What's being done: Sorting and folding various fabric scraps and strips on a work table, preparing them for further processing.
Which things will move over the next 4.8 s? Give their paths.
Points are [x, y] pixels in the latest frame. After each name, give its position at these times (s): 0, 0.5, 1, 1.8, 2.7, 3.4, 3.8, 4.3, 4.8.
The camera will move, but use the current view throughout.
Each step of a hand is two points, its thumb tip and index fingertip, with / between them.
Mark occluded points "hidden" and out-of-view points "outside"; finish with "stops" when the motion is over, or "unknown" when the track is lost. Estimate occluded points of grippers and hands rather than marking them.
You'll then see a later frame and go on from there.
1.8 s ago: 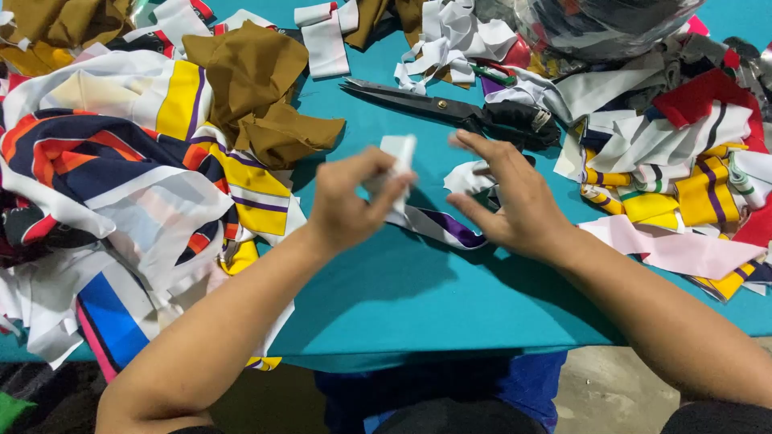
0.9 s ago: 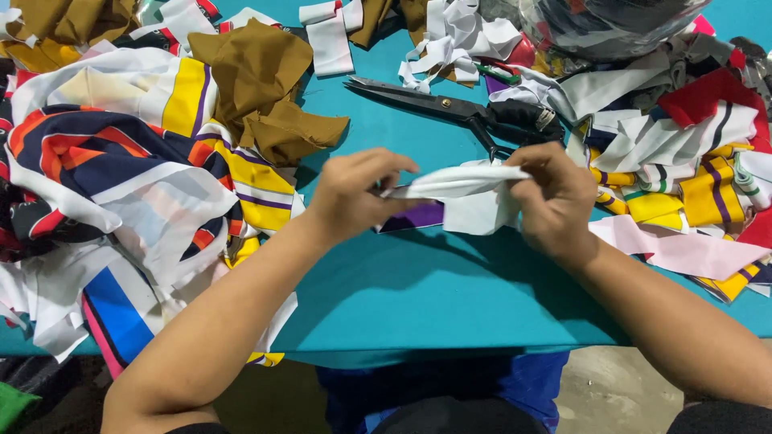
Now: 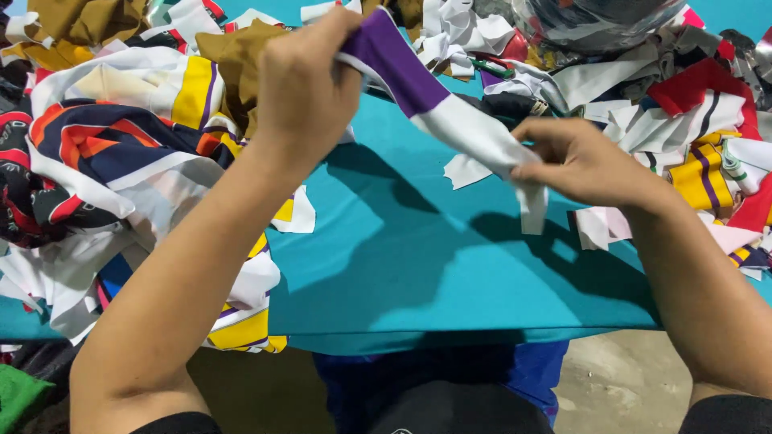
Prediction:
purple and white fabric strip: [440, 111] [464, 168] [476, 164] [465, 168] [458, 166] [452, 161] [446, 161] [417, 143] [414, 144]
left hand: [373, 42]/[365, 35] [445, 135]/[455, 108] [463, 132]/[479, 124] [443, 144]/[445, 155] [428, 128]/[432, 180] [444, 137]/[429, 176] [420, 121]/[424, 170] [373, 87]/[391, 125] [360, 74]/[370, 104]
right hand: [516, 177]/[500, 157] [494, 161]/[495, 109] [462, 166]/[456, 159] [475, 145]/[459, 144] [454, 158]/[447, 111] [443, 170]/[438, 148] [443, 171]/[444, 164] [441, 195]/[428, 183] [448, 199]/[441, 189]

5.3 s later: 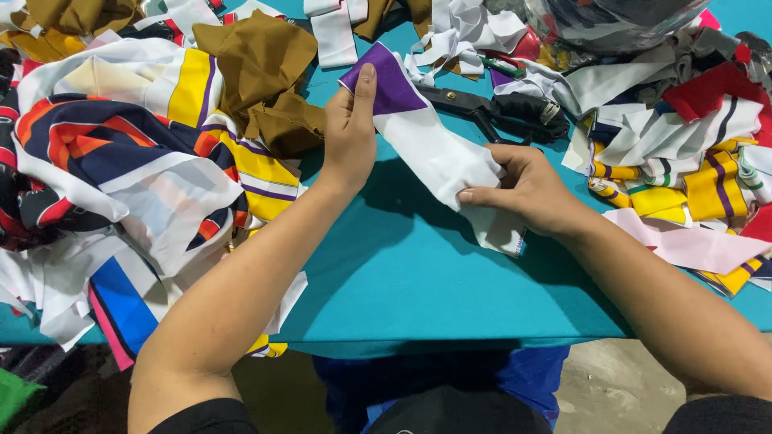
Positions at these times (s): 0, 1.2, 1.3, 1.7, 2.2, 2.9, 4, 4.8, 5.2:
purple and white fabric strip: [432, 149] [455, 172] [455, 173] [456, 167] [455, 161] [457, 160] [453, 162] [449, 168] [445, 164]
left hand: [371, 75]/[377, 111] [455, 150]/[445, 159] [451, 144]/[442, 158] [466, 169]/[467, 123] [446, 150]/[454, 146] [444, 165]/[448, 150] [450, 166]/[458, 157] [452, 163]/[473, 153] [460, 165]/[470, 117]
right hand: [464, 200]/[454, 169] [476, 158]/[470, 177] [476, 156]/[468, 170] [475, 154]/[472, 168] [475, 146]/[468, 160] [486, 140]/[482, 142] [479, 152]/[468, 147] [474, 154]/[469, 146] [469, 163]/[456, 165]

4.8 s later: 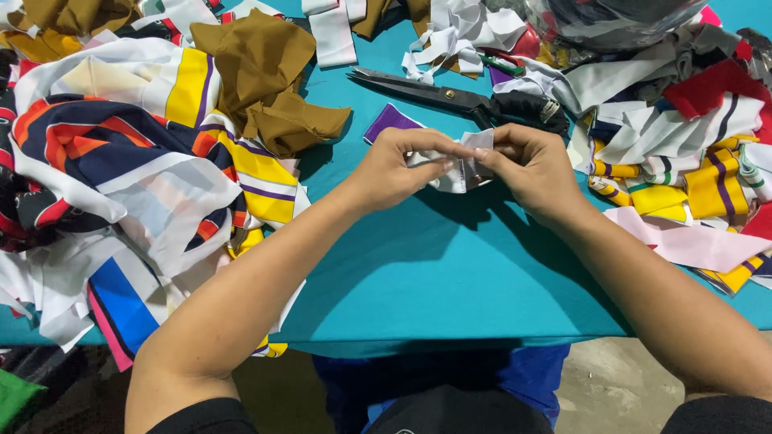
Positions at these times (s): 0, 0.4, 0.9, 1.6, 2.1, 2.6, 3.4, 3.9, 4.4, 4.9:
purple and white fabric strip: [449, 166] [445, 163] [453, 159] [474, 145] [482, 171] [505, 142] [482, 158] [481, 164] [482, 168] [491, 161]
left hand: [452, 162]/[473, 151] [460, 164]/[469, 115] [464, 161]/[462, 125] [435, 161]/[426, 161] [440, 172]/[429, 171] [428, 171]/[430, 173] [374, 171]/[382, 166] [394, 198]/[413, 156] [389, 213]/[410, 158] [406, 164]/[412, 149]
right hand: [473, 153]/[468, 145] [469, 162]/[456, 164] [483, 140]/[476, 151] [553, 112]/[548, 116] [560, 155]/[560, 164] [613, 87]/[609, 88] [581, 131]/[580, 126] [576, 127]/[578, 123] [578, 128]/[583, 124] [586, 118]/[591, 110]

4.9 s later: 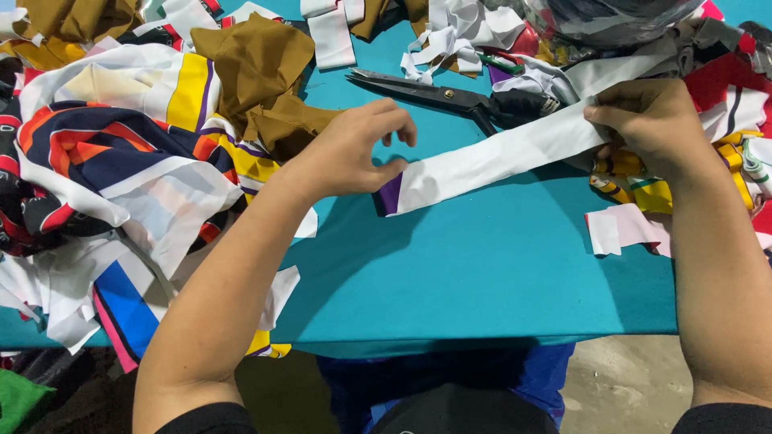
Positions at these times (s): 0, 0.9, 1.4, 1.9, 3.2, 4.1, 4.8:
purple and white fabric strip: [489, 160] [519, 146] [516, 145] [461, 168] [430, 177] [436, 177] [437, 176]
left hand: [403, 164]/[408, 150] [490, 223]/[514, 168] [446, 242]/[464, 180] [400, 179]/[409, 169] [403, 183]/[399, 169] [405, 201]/[405, 184] [403, 193]/[407, 176]
right hand: [584, 116]/[589, 108] [588, 113]/[590, 107] [607, 103]/[614, 86] [524, 110]/[523, 102] [526, 212]/[536, 205] [487, 204]/[488, 179] [497, 191]/[514, 132]

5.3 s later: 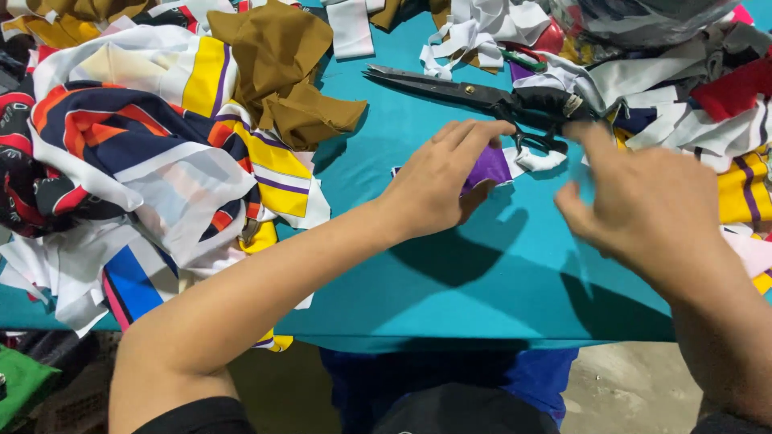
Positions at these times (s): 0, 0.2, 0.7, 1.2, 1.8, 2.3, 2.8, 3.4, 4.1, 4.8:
left hand: [493, 188]/[509, 134] [508, 178]/[513, 123] [504, 191]/[512, 119] [510, 238]/[547, 154] [464, 153]/[455, 188] [515, 216]/[487, 202] [526, 256]/[505, 227] [475, 168]/[486, 159] [463, 173]/[473, 166] [463, 174]/[484, 120]
right hand: [568, 180]/[577, 130] [565, 163]/[580, 123] [451, 236]/[461, 199] [481, 219]/[468, 236] [503, 159]/[515, 154] [514, 171]/[497, 133] [455, 202]/[448, 152] [563, 129]/[530, 98] [508, 156]/[515, 155] [506, 154]/[501, 157]

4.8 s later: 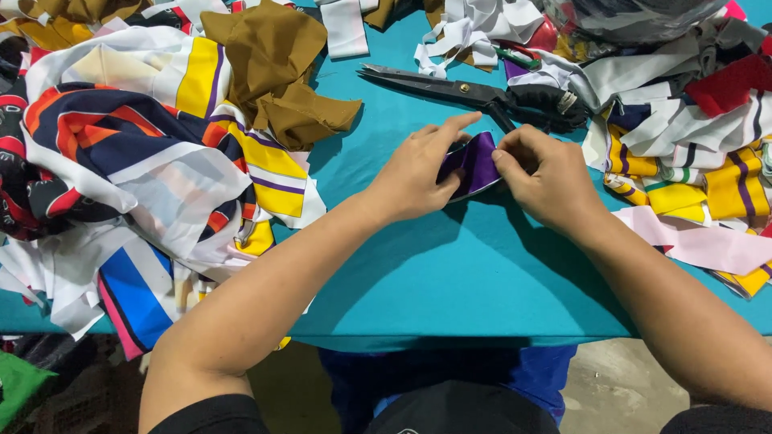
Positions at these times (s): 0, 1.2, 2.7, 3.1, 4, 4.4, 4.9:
purple and white fabric strip: [473, 168] [462, 186] [455, 190] [457, 190] [457, 189] [463, 185] [465, 181]
left hand: [458, 173]/[478, 119] [470, 163]/[478, 118] [448, 150]/[460, 143] [446, 153]/[459, 148] [467, 156]/[471, 140] [466, 156]/[472, 150] [466, 161]/[474, 140]
right hand: [499, 153]/[495, 155] [497, 142]/[490, 137] [491, 165]/[476, 142] [493, 167]/[474, 147] [483, 164]/[476, 151] [486, 158]/[480, 148] [485, 158]/[479, 145]

